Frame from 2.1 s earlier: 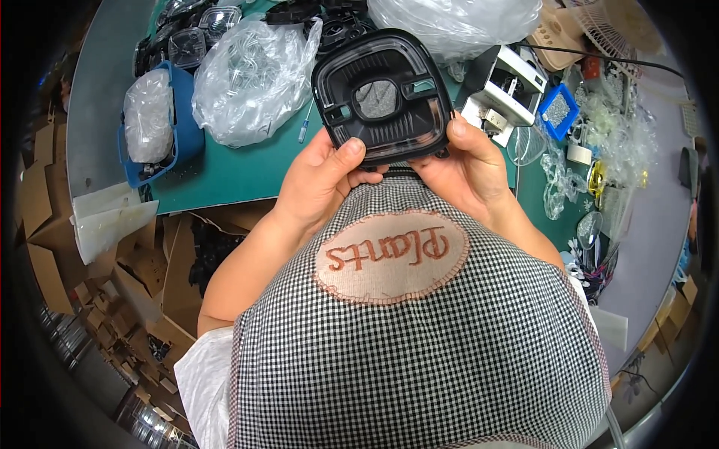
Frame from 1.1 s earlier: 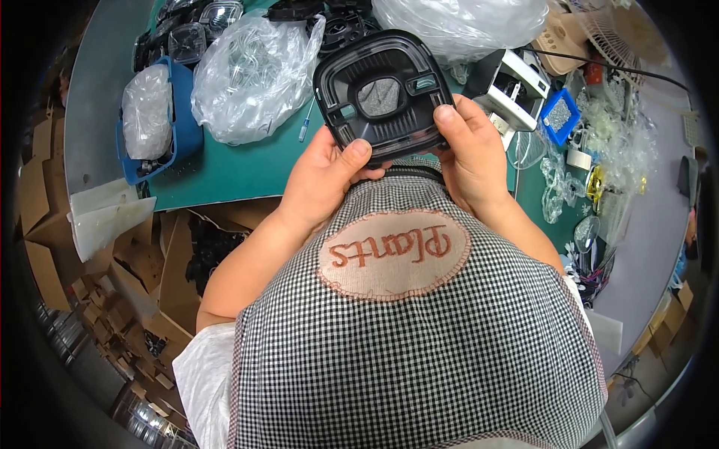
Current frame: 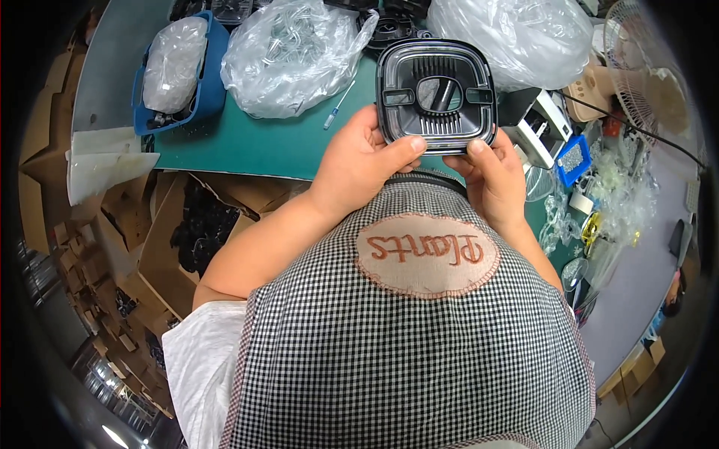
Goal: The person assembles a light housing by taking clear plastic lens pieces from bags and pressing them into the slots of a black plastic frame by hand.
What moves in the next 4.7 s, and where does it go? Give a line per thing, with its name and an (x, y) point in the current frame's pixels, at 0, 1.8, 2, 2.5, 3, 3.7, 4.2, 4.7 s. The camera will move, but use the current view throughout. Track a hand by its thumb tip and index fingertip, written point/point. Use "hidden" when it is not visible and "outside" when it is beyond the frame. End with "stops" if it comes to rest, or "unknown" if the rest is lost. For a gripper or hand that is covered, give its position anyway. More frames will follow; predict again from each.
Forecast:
black plastic light housing frame: (436, 95) (426, 94) (429, 89) (419, 86) (343, 116) (399, 83) (458, 103) (416, 120)
black office chair with yellow seat mat: hidden hidden hidden (308, 289) (344, 311) (354, 305) (327, 264) (291, 247)
left hand: (416, 137)/(412, 120) (238, 56)/(247, 47) (146, 70)/(151, 67) (214, 187)/(216, 190) (330, 308)/(314, 309) (326, 314)/(324, 312) (316, 248)/(309, 245) (295, 227)/(289, 223)
right hand: (475, 138)/(463, 122) (485, 91)/(447, 76) (487, 85)/(450, 74) (466, 62)/(430, 63) (354, 76)/(332, 99) (412, 41)/(390, 60) (518, 83)/(477, 83) (481, 129)/(436, 110)

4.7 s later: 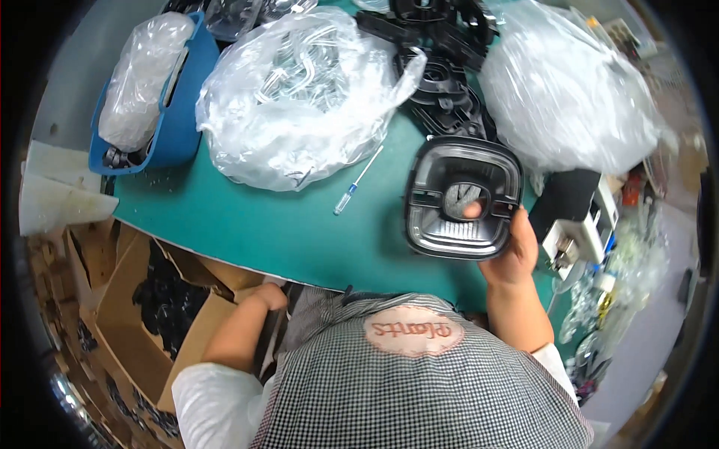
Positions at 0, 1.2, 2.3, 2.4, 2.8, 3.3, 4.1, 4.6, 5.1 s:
black plastic light housing frame: (463, 199) (412, 198) (410, 198) (411, 204) (411, 226) (402, 253) (412, 258) (413, 253) (413, 240)
knotted plastic bag of small clear lenses: (144, 81) (144, 82) (133, 64) (108, 49) (156, 25) (470, 120) (471, 133) (465, 141) (465, 141)
left hand: (285, 303)/(278, 298) (119, 66)/(120, 65) unknown
right hand: (531, 209)/(485, 188) (459, 200)/(435, 187) (459, 203)/(431, 189) (461, 205)/(431, 192) (460, 214)/(429, 201) (432, 235)/(409, 231) (452, 245)/(416, 231) (456, 240)/(418, 223) (459, 228)/(423, 213)

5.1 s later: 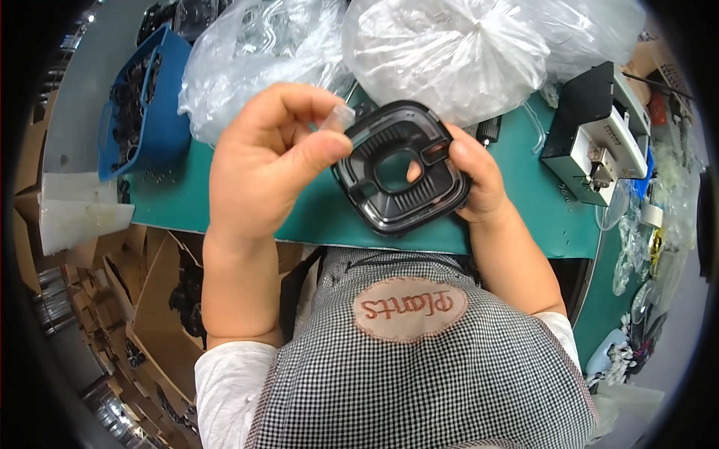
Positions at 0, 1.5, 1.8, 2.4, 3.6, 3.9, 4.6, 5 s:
black plastic light housing frame: (400, 167) (390, 200) (388, 201) (383, 197) (387, 197) (392, 198) (386, 205) (383, 209)
small clear lens piece: (339, 118) (381, 203) (378, 199) (411, 200) (423, 191) (425, 196) (420, 202) (417, 206)
left hand: (345, 146)/(337, 107) (373, 216)/(382, 185) (382, 215)/(385, 184) (400, 207)/(401, 194) (400, 207)/(416, 191) (377, 195)/(357, 154) unknown
right hand: (450, 142)/(407, 136) (450, 177)/(404, 174) (447, 185)/(401, 179) (438, 202)/(405, 173) (422, 197)/(407, 177) (431, 193)/(407, 180) (420, 196)/(404, 192) (422, 198)/(399, 197)

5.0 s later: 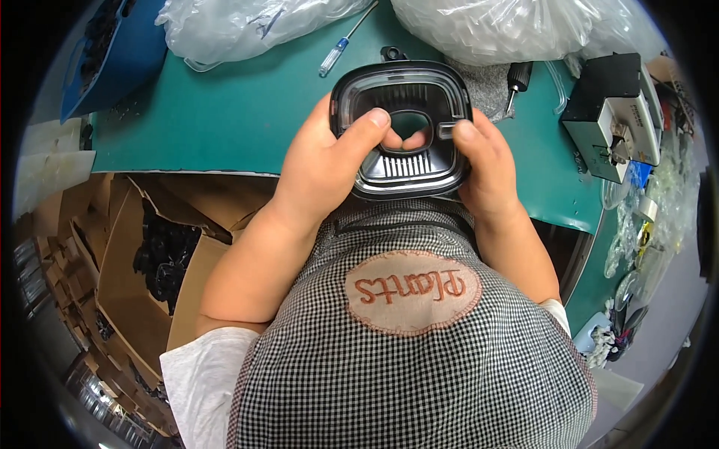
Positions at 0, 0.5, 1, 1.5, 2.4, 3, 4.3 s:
black plastic light housing frame: (402, 130) (405, 125) (424, 128) (424, 123) (416, 122) (415, 110) (429, 104)
small clear lens piece: (447, 131) hidden hidden hidden (460, 135) (456, 122) (475, 113)
left hand: (384, 110)/(388, 106) (373, 117)/(390, 108) (389, 126)/(391, 91) outside outside outside (393, 115)/(387, 85)
right hand: (456, 122)/(424, 119) (452, 118)/(425, 107) (465, 130)/(442, 108) (457, 138)/(446, 105) (444, 138)/(438, 104) (450, 123)/(434, 92) (466, 115)/(447, 89)

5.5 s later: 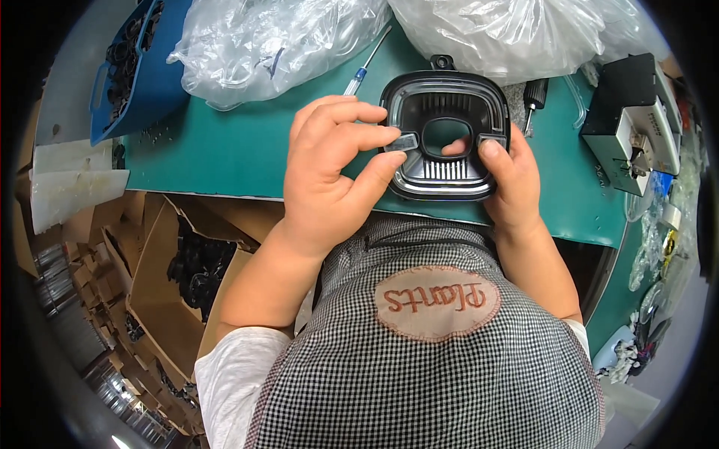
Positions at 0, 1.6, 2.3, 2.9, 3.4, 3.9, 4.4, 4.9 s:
black plastic light housing frame: (445, 136) (452, 142) (447, 143) (453, 144) (452, 149) (457, 150) (462, 153) (462, 157)
small clear lens piece: (491, 139) (495, 135) (491, 140) (499, 143) (498, 146) (504, 159) (504, 163) (504, 168)
small clear lens piece: (401, 143) (412, 142) (407, 146) (413, 145) (414, 153) (417, 152) (421, 155) hidden
left hand: (392, 156)/(389, 140) (405, 154)/(398, 135) (389, 156)/(395, 142) (400, 160)/(403, 145) (401, 170)/(405, 155) (404, 149)/(400, 119) (407, 142)/(428, 136) (411, 153)/(424, 128)
right hand: (484, 141)/(464, 124) (506, 131)/(469, 118) (495, 141)/(468, 127) (501, 142)/(471, 123) (505, 151)/(472, 129) (502, 168)/(481, 125) unknown

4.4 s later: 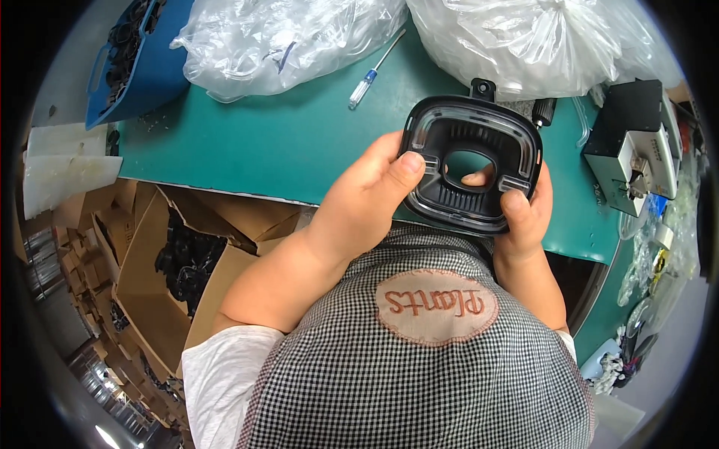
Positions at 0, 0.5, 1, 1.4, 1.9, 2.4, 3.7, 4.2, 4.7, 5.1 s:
black plastic light housing frame: (470, 166) (469, 170) (459, 145) (462, 140) (471, 138) (474, 138) (457, 148) (432, 149) stops
small clear lens piece: (428, 165) hidden hidden hidden hidden hidden hidden (413, 144) (404, 148) (402, 145)
left hand: (416, 152)/(436, 146) (419, 162)/(432, 137) (419, 137)/(422, 118) (424, 133)/(429, 117) (436, 127)/(442, 109) (443, 133)/(447, 111) (433, 158)/(435, 129) (380, 135)/(416, 115) (365, 124)/(409, 124) (366, 122)/(408, 125)

